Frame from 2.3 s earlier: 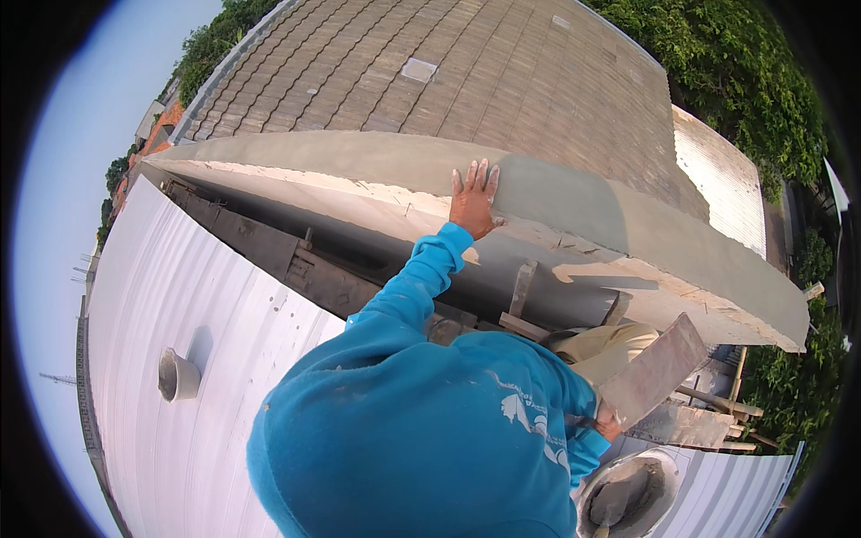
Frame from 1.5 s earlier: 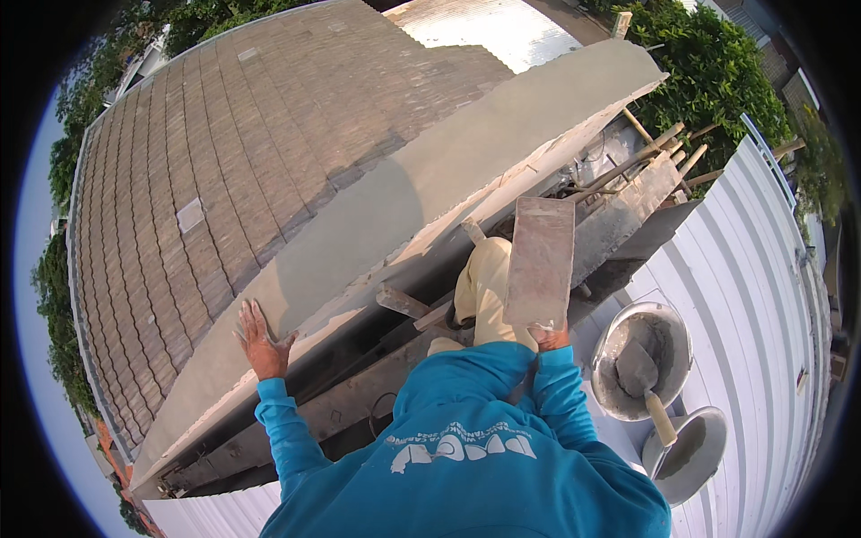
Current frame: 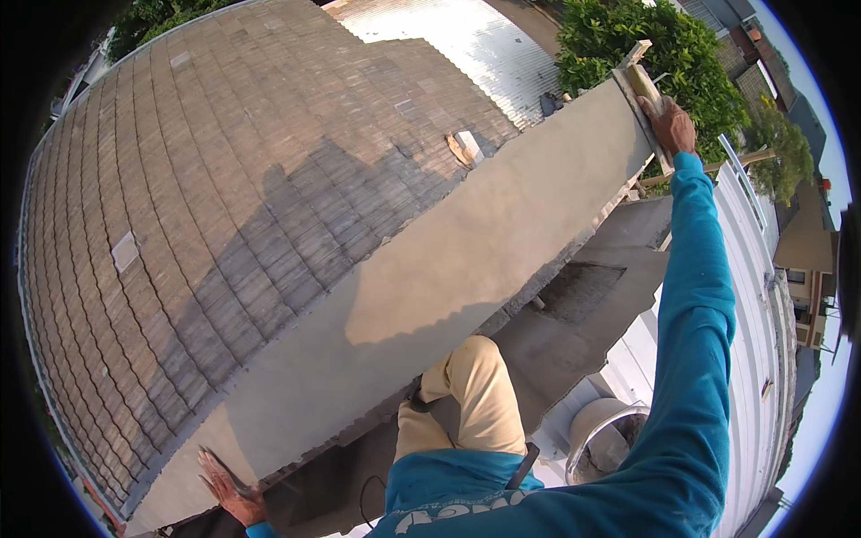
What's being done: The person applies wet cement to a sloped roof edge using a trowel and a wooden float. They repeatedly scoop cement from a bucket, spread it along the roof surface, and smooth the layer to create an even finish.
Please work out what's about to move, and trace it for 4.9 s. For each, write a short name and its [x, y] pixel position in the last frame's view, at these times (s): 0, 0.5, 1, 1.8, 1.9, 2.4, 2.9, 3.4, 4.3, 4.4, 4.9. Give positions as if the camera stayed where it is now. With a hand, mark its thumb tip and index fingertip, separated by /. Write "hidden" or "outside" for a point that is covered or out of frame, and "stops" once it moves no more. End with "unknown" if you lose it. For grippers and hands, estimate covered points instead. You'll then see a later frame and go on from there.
rectangular wooden float: [648, 116] [528, 189] [456, 235] [625, 117] [613, 128] [465, 230] [292, 437] [411, 426] [531, 431] [539, 435] [634, 351]
left hand: [247, 477]/[206, 453] [255, 467]/[208, 456] [247, 454]/[241, 454] [245, 443]/[247, 452] [249, 438]/[249, 449] [259, 429]/[253, 441] [251, 432]/[247, 430] [243, 434]/[243, 422] [495, 468]/[507, 441] [499, 469]/[513, 442] [573, 388]/[596, 382]
right hand: [640, 102]/[661, 111] [513, 192]/[548, 174] [455, 256]/[488, 206] [614, 95]/[640, 100] [599, 104]/[627, 108] [437, 220]/[482, 206] [264, 447]/[269, 414] [423, 423]/[398, 411] [555, 444]/[539, 423] [561, 449]/[546, 428] [633, 474]/[638, 472]

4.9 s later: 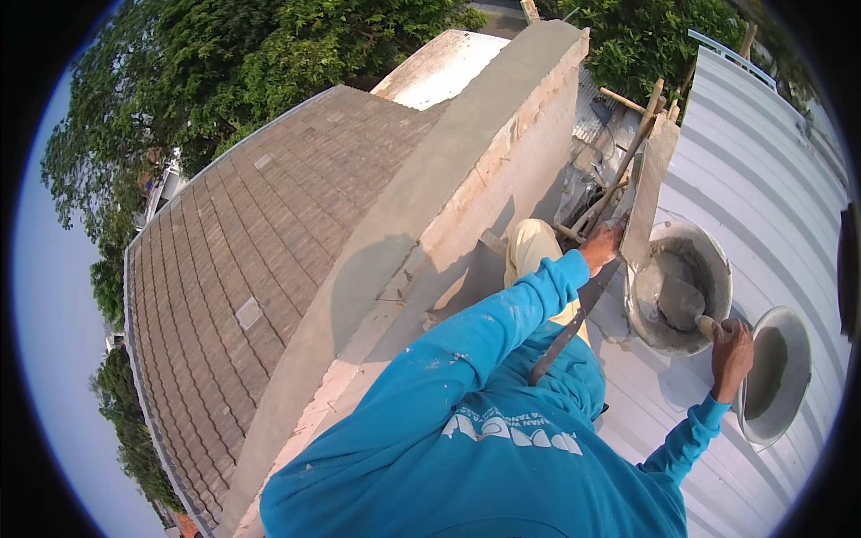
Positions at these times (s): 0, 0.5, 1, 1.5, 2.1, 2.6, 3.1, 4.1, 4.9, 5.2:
rectangular wooden float: [648, 192] [674, 216] [707, 249] [720, 274] [663, 214] [652, 214] [652, 228] [666, 251] [661, 242] [660, 236]
steel trowel with wooden handle: [696, 315] [688, 329] [709, 343] [691, 364] [697, 335] [698, 327] [714, 314] [730, 340] [690, 322] [687, 326]
left hand: [617, 250]/[634, 236] [646, 245]/[665, 225] [698, 262]/[681, 258] [707, 286]/[690, 269] [661, 230]/[653, 229] [639, 229]/[640, 225] [627, 254]/[644, 251] [644, 301]/[654, 281] [643, 290]/[651, 262] [643, 286]/[649, 260]
right hand: [722, 329]/[728, 326] [696, 363]/[713, 347] [715, 394]/[729, 377] [699, 398]/[709, 387] [712, 383]/[708, 381] [715, 376]/[710, 376] [731, 382]/[725, 376] [738, 393]/[747, 385] [711, 345]/[729, 324] [744, 313]/[757, 303]

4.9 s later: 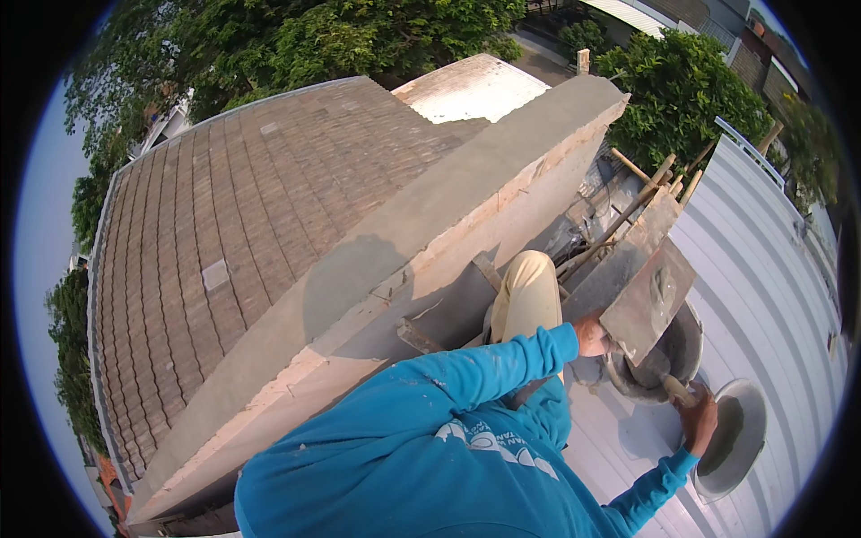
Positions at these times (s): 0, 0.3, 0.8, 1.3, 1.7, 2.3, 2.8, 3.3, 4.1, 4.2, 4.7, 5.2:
rectangular wooden float: [648, 300] [649, 295] [653, 292] [631, 292] [614, 245] [612, 166] [521, 143] [496, 175] [545, 130] [536, 133] [482, 179] [375, 259]
left hand: [622, 340]/[635, 316] [623, 337]/[634, 314] [628, 307]/[641, 305] [607, 328]/[624, 307] [368, 326]/[379, 319] [300, 372]/[302, 369] [299, 377]/[301, 377] [300, 373]/[302, 368] [303, 376]/[305, 365] [301, 378]/[304, 368] [317, 373]/[318, 365] [325, 361]/[326, 365]
right hand: [675, 402]/[695, 385] [712, 376]/[726, 369] [655, 335]/[648, 316] [604, 313]/[621, 298] [595, 271]/[604, 258] [595, 208]/[599, 197] [517, 136]/[528, 134] [492, 175]/[505, 151] [529, 121]/[552, 120] [520, 128]/[545, 122] [472, 174]/[492, 155] [370, 260]/[383, 238]

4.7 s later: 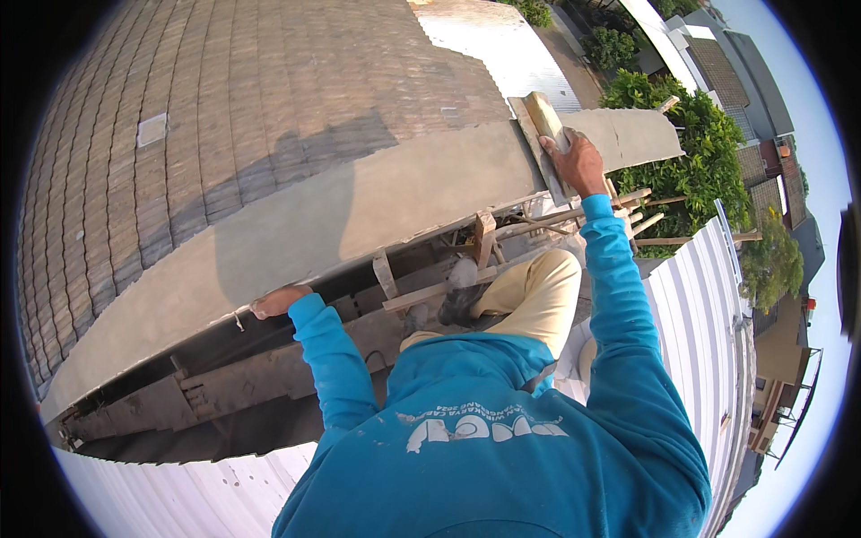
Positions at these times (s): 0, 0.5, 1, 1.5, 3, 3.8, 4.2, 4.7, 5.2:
rectangular wooden float: [545, 148] [410, 187] [459, 157] [611, 133] [275, 206] [653, 154] [655, 133] [584, 141] [652, 125]
left hand: [255, 294]/[256, 284] [267, 281]/[266, 286] [269, 295]/[265, 301] [237, 308]/[241, 300] [265, 274]/[259, 284] [257, 311]/[254, 316] [244, 327]/[237, 333] [241, 325]/[232, 333] [245, 326]/[234, 326]
right hand: [543, 140]/[564, 131] [403, 187]/[428, 166] [452, 161]/[476, 143] [608, 126]/[624, 125] [251, 206]/[279, 202] [664, 156]/[653, 151] [665, 129]/[655, 135] [592, 135]/[602, 125] [652, 114]/[661, 122]

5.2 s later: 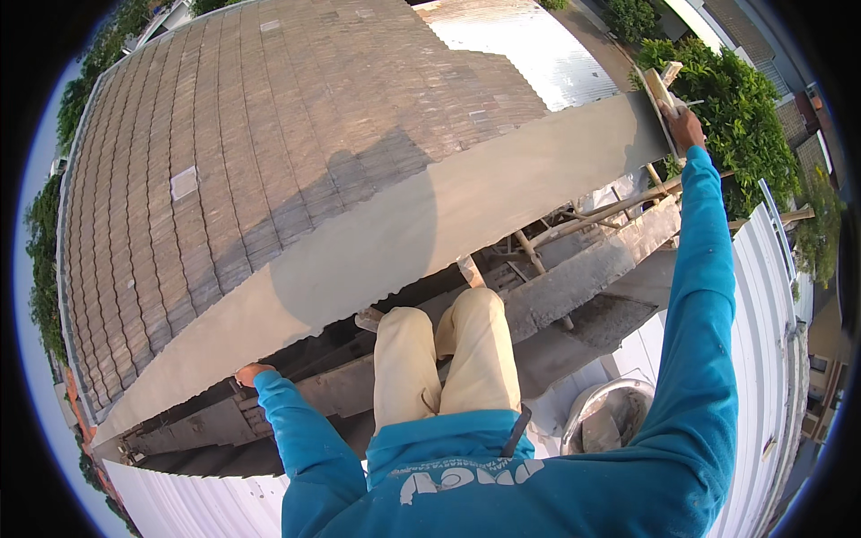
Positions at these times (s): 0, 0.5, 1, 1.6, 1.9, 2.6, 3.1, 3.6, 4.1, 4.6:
rectangular wooden float: [663, 114] [603, 123] [405, 239] [665, 122] [602, 127] [240, 307] [188, 366] [215, 436] [258, 422] [211, 432]
left hand: [261, 371]/[253, 371] [250, 397]/[245, 397] [315, 473]/[308, 484] [311, 488]/[304, 500] [316, 491]/[304, 503] [317, 481]/[302, 492] unknown
right hand: [659, 101]/[675, 108] [597, 115]/[616, 125] [401, 243]/[440, 220] [652, 111]/[668, 128] [585, 116]/[613, 134] [220, 312]/[257, 296] [174, 373]/[197, 358] [207, 430]/[213, 434] [255, 423]/[247, 428] [275, 414]/[278, 416]

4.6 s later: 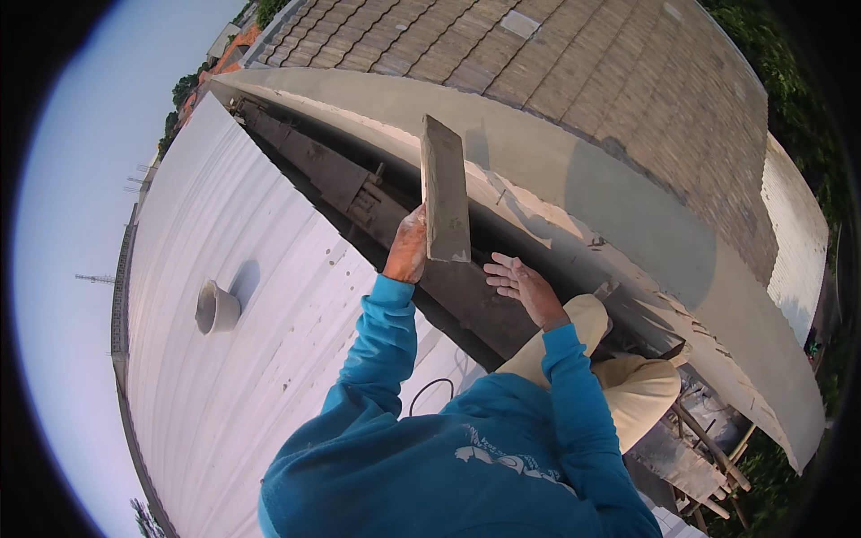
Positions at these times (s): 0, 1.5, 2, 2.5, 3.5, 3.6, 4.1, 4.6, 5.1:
rectangular wooden float: [444, 190] [407, 104] [449, 117] [595, 197] [409, 101] [411, 102] [434, 114] [540, 152] [649, 230]
left hand: [425, 205]/[445, 201] [411, 95]/[387, 101] [455, 110]/[433, 120] [605, 195]/[572, 182] [407, 93]/[397, 107] [409, 94]/[395, 107] [439, 108]/[427, 115] [549, 148]/[517, 153] [666, 224]/[623, 219]
right hand: [515, 258]/[496, 256] [543, 299]/[530, 294] [540, 291]/[527, 286] [544, 289]/[529, 284] [558, 290]/[539, 287] [558, 290]/[540, 288] [555, 286]/[534, 285] [550, 285]/[531, 280] [544, 282]/[529, 275]

